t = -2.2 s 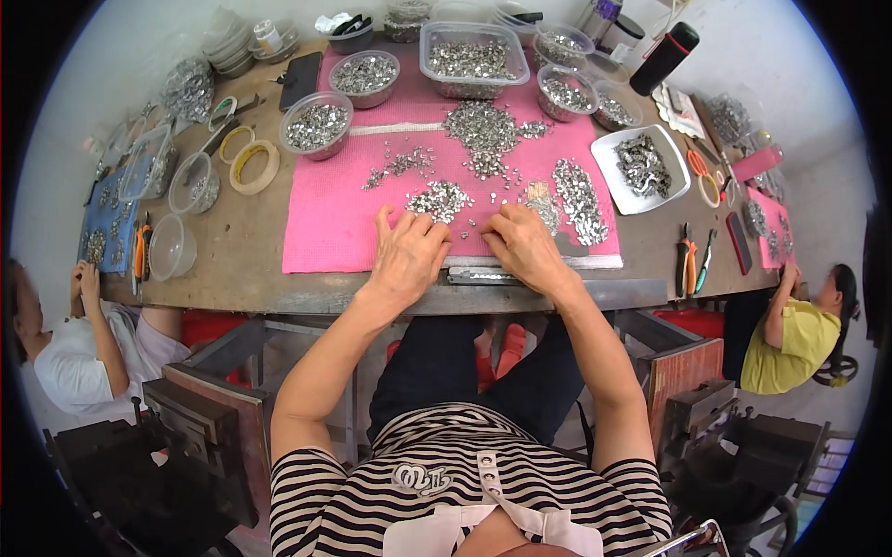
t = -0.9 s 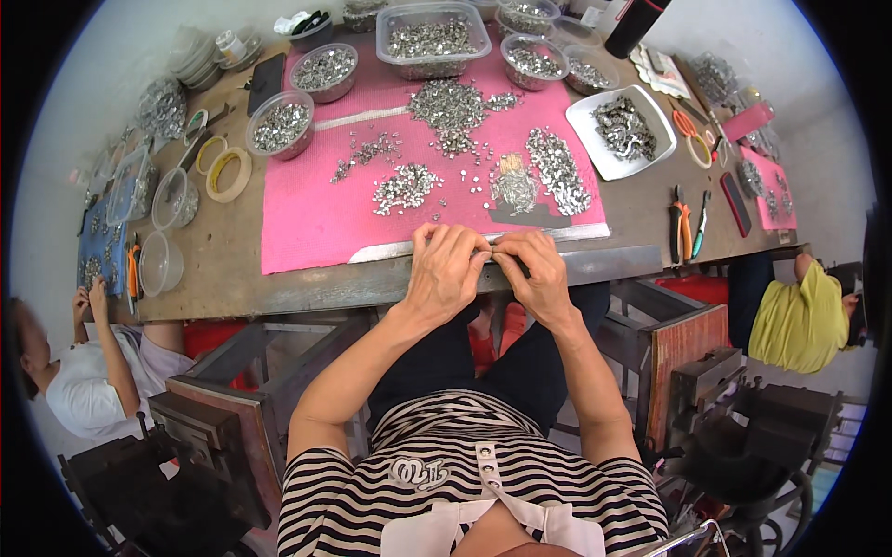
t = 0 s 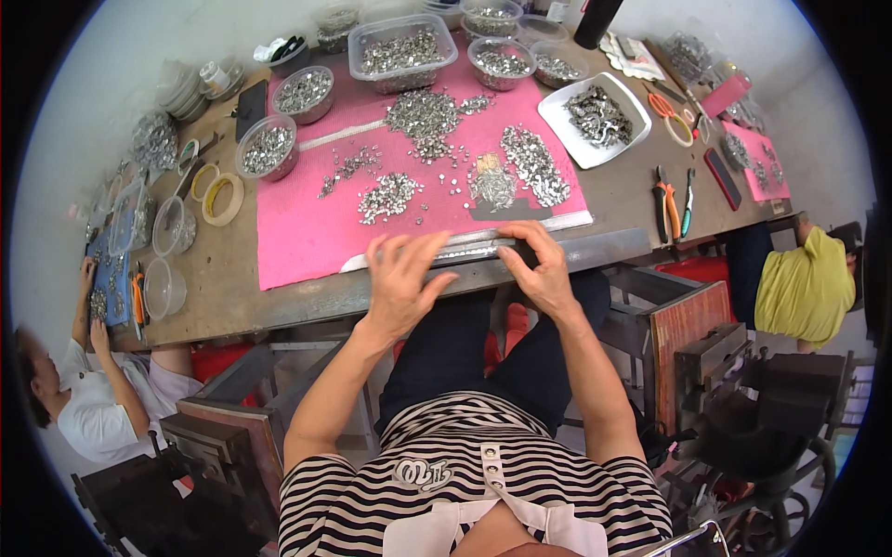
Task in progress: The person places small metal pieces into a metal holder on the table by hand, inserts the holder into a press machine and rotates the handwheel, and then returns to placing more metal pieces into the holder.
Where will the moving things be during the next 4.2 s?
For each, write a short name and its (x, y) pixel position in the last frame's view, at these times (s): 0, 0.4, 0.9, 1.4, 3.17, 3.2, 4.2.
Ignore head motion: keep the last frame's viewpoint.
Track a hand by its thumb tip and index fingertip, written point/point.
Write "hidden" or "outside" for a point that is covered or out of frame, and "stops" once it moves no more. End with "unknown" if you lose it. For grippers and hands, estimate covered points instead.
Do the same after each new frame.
dark slotted metal holder: (471, 255) (467, 255) (687, 341) (699, 370) (703, 373) (705, 373) (593, 285)
flat silver metal bar: (468, 252) (467, 251) (695, 340) (704, 372) (709, 371) (712, 370) (598, 281)
left hand: (448, 274)/(438, 242) (424, 271)/(413, 246) (674, 304)/(687, 292) (715, 348)/(724, 345) (698, 378)/(722, 349) (707, 367)/(724, 344) (579, 292)/(586, 269)
right hand: (501, 248)/(503, 231) (515, 278)/(517, 237) (680, 387)/(707, 375) (681, 383)/(699, 397) (739, 553)/outside (742, 554)/outside (632, 302)/(641, 274)

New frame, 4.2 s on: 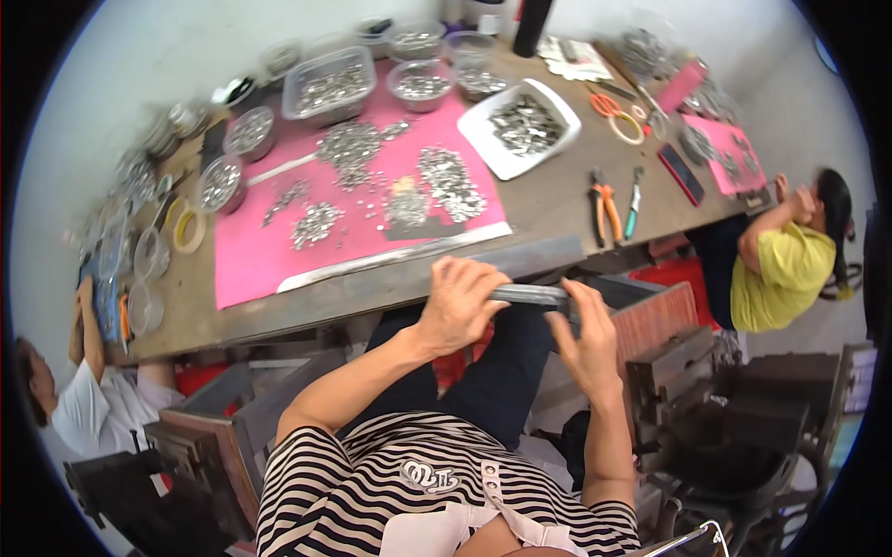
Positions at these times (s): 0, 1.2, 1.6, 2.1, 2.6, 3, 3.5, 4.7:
dark slotted metal holder: (521, 297) (391, 272) (388, 271) (395, 274) (392, 272) (390, 270) (379, 265) (349, 255)
flat silver metal bar: (520, 292) (286, 304) (281, 291) stops
left hand: (502, 305)/(505, 282) (291, 313)/(294, 299) (361, 293)/(343, 270) (368, 290)/(347, 263) (369, 285)/(350, 262) (417, 194)/(417, 190) (422, 192)/(421, 190) (379, 247)/(375, 245)
right hand: (561, 312)/(565, 283) (421, 277)/(430, 245) (423, 271)/(430, 243) (444, 218)/(437, 209) (447, 209)/(449, 206) (455, 216)/(457, 211) (419, 259)/(420, 254) (445, 195)/(445, 191)

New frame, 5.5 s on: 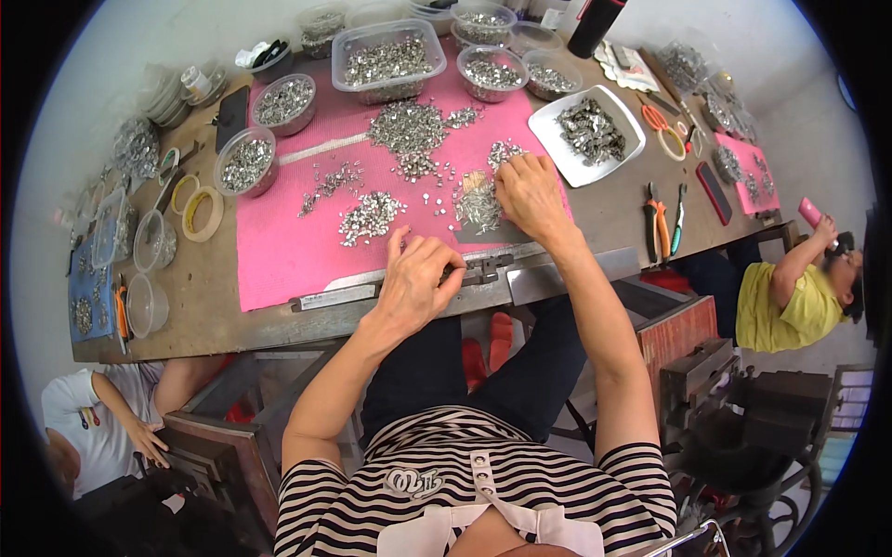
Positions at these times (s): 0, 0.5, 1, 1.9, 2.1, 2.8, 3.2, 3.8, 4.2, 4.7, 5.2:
dark slotted metal holder: (460, 273) (460, 273) (460, 273) (460, 273) (460, 273) (454, 274) (438, 274) (425, 280) stops
left hand: (457, 269)/(453, 265) (460, 263)/(460, 257) (477, 180)/(479, 177) (491, 180)/(491, 177) (483, 181)/(484, 176) (450, 274)/(448, 265) (419, 296)/(400, 271) (438, 283)/(403, 236) (363, 250)/(357, 245) (370, 242)/(368, 238) (410, 280)/(406, 275)
right hand: (502, 182)/(503, 180) (514, 232)/(518, 229) (505, 236)/(510, 231) (507, 235)/(510, 231) (507, 233)/(510, 231) (480, 269)/(478, 262) (486, 270)/(493, 253) (421, 214)/(414, 206) (416, 204)/(417, 200) (434, 266)/(434, 262) (432, 272)/(427, 266)

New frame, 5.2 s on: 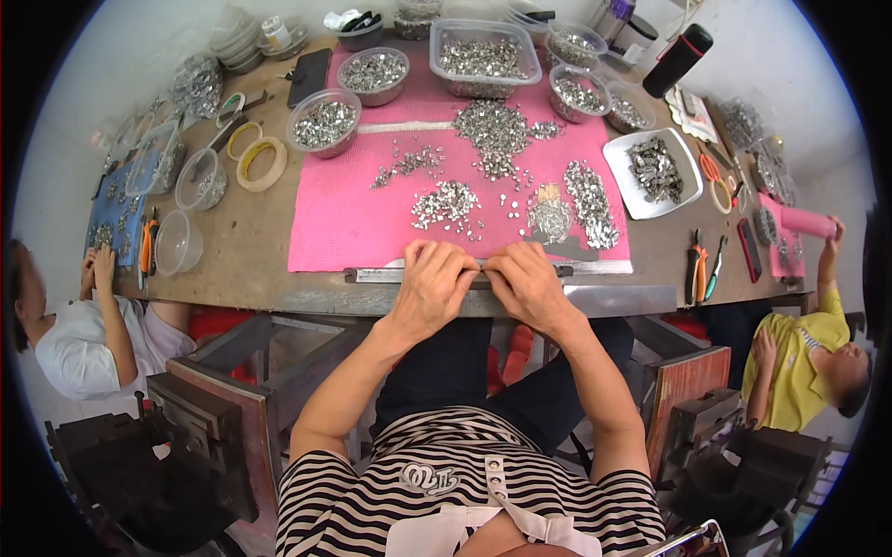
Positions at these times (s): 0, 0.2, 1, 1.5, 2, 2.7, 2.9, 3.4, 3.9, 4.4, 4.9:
left hand: (472, 273)/(470, 268) (475, 275)/(472, 268) (444, 229)/(444, 224) (457, 241)/(455, 238) (479, 273)/(480, 267) (452, 262)/(429, 223) (469, 269)/(457, 233) (422, 236)/(419, 229) stops
right hand: (494, 271)/(493, 263) (490, 237)/(488, 230) (489, 206)/(490, 202) (490, 205)/(491, 201) (499, 208)/(499, 202) (496, 210)/(495, 205) (494, 210)/(493, 204) (502, 224)/(504, 219) (503, 274)/(506, 270) (481, 238)/(483, 231) (478, 237)/(480, 232)

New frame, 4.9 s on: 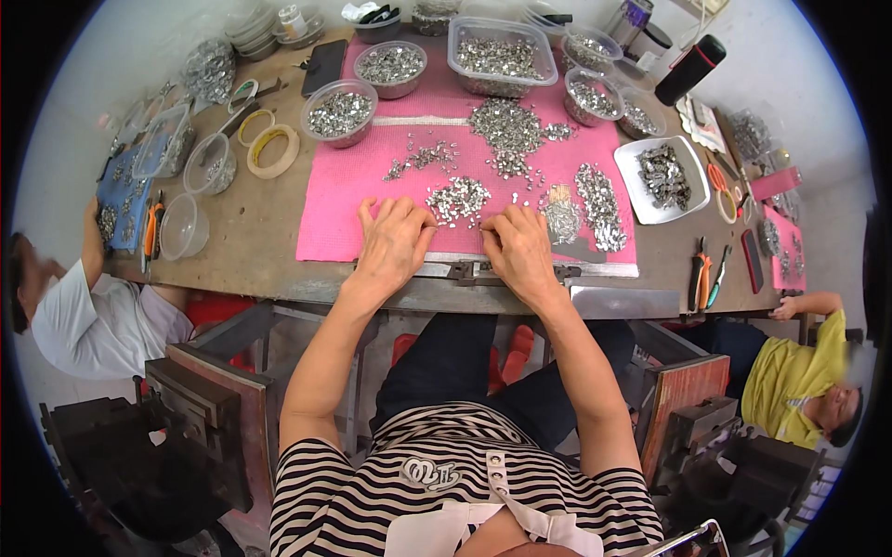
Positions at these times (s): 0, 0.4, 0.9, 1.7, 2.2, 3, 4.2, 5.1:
left hand: (430, 229)/(428, 226) (430, 229)/(429, 225) (489, 264)/(489, 260) (494, 270)/(486, 257) (478, 258)/(471, 250) (434, 223)/(432, 220) (450, 234)/(447, 228) (445, 223)/(446, 218)
right hand: (487, 234)/(489, 229) (489, 230)/(491, 226) (525, 239)/(526, 235) (516, 274)/(522, 268) (498, 242)/(499, 236) (487, 228)/(491, 223) (502, 235)/(503, 228) (535, 270)/(540, 266)

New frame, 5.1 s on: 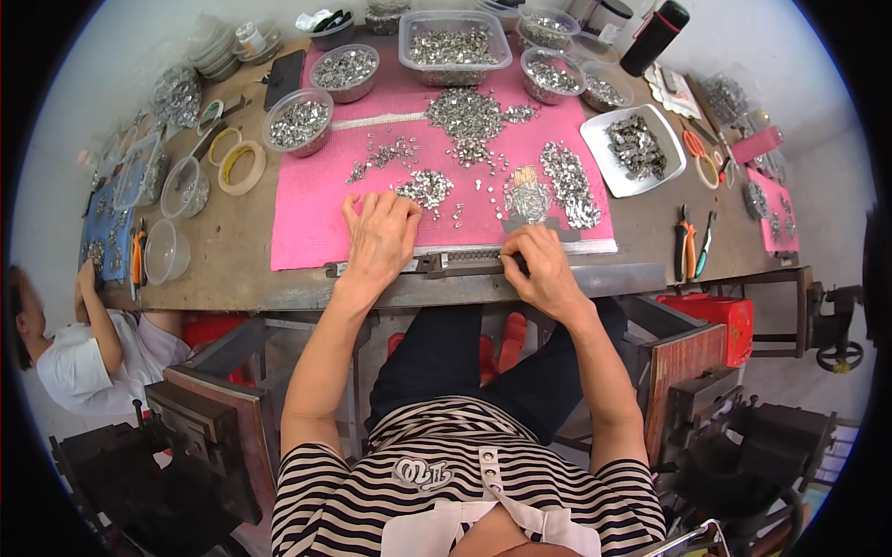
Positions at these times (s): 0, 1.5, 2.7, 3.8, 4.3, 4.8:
left hand: (413, 219)/(413, 214) (427, 276)/(416, 259) (484, 202)/(483, 197) (455, 256)/(449, 243) (465, 190)/(470, 181) (463, 234)/(462, 225)
right hand: (507, 256)/(511, 252) (523, 279)/(533, 265) (497, 214)/(502, 209) (479, 249)/(478, 239) (489, 193)/(491, 186) (488, 239)/(492, 232)

